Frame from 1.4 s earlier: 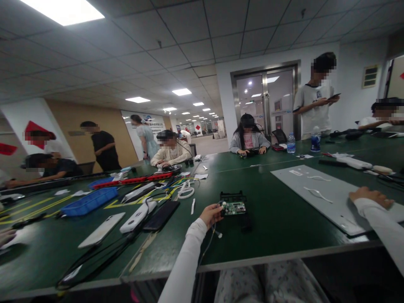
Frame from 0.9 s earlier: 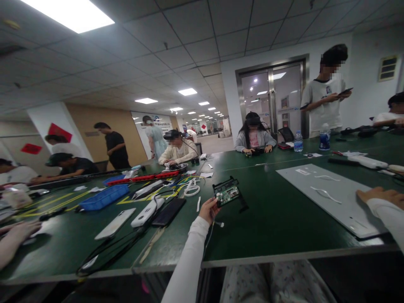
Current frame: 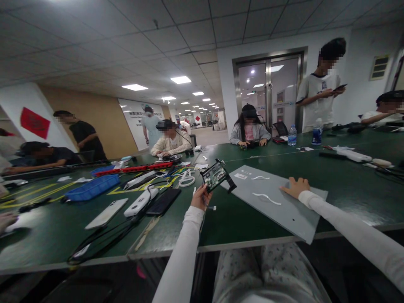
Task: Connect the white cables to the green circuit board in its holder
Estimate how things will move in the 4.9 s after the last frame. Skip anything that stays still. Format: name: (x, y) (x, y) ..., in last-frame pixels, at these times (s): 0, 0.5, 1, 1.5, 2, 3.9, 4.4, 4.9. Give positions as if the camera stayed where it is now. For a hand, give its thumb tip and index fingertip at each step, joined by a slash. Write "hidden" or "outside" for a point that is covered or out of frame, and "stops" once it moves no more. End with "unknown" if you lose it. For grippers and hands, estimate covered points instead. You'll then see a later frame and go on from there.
green circuit board in black holder: (216, 176) (212, 174) (211, 173) (211, 173) (220, 170) (261, 205) (261, 207) (258, 208)
large gray panel: (276, 198) (267, 221) (265, 216) (267, 209) (266, 205) (252, 213) stops
white ribbon cable: (260, 178) (260, 178) (260, 178) (260, 178) (260, 178) (260, 178) (237, 195) (236, 193)
white ribbon cable: (266, 198) (266, 198) (266, 198) (277, 218) (276, 213) (273, 188) (270, 192) (265, 190)
right hand: (281, 187)/(293, 180) (275, 203)/(277, 190) (291, 248)/(275, 231) (299, 240)/(284, 234) (301, 232)/(290, 229) (277, 217)/(277, 188) (277, 219)/(273, 191) (270, 217)/(267, 189)

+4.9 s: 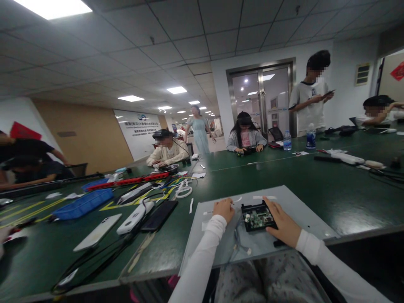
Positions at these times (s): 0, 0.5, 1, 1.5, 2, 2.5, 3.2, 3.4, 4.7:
green circuit board in black holder: (258, 218) (251, 214) stops
white ribbon cable: (235, 202) (225, 195) (233, 196) (237, 200) (239, 198) (235, 198) (228, 198) (233, 211) (226, 210)
white ribbon cable: (264, 198) (259, 195) (251, 172) (246, 179) (250, 175) (247, 177) (244, 181) (244, 181) (236, 197)
left hand: (231, 209)/(232, 204) (224, 202)/(225, 197) (228, 201)/(230, 198) (233, 203)/(235, 201) (234, 203)/(235, 200) (228, 198)/(229, 196) (223, 196)/(222, 194) (229, 201)/(227, 200) (224, 205)/(223, 203)
right hand: (270, 227)/(266, 198) (262, 222)/(259, 194) (251, 197)/(254, 175) (245, 199)/(248, 181) (249, 197)/(251, 179) (248, 199)/(250, 181) (250, 202)/(248, 182) (250, 202)/(248, 183) (243, 218)/(237, 198)

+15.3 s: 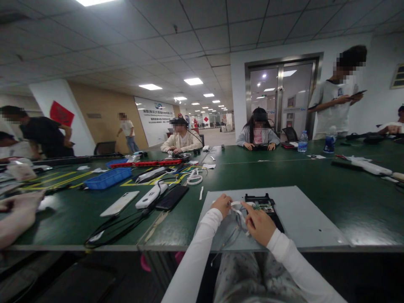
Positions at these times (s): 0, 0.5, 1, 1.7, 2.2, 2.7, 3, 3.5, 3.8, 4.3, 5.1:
white ribbon cable: (239, 203) (240, 203) (238, 204) (247, 203) (278, 205) (291, 214) (289, 220) (286, 220) (286, 221) (285, 223) (280, 215)
left hand: (231, 205)/(233, 203) (236, 208)/(233, 203) (231, 206)/(232, 203) (231, 208)/(232, 204) (259, 230)/(264, 220) (275, 235)/(271, 216) (274, 230)/(276, 226) (269, 232)/(273, 228) (269, 234)/(274, 228) (268, 232)/(276, 227) (264, 220)/(270, 218)
right hand: (251, 221)/(242, 203) (251, 221)/(242, 203) (250, 221)/(241, 204) (253, 212)/(248, 204) (279, 205)/(282, 197) (298, 223)/(299, 219) (297, 225)/(294, 221) (295, 220)/(293, 216) (295, 220)/(294, 212) (296, 221)/(296, 217) (292, 213)/(290, 214)

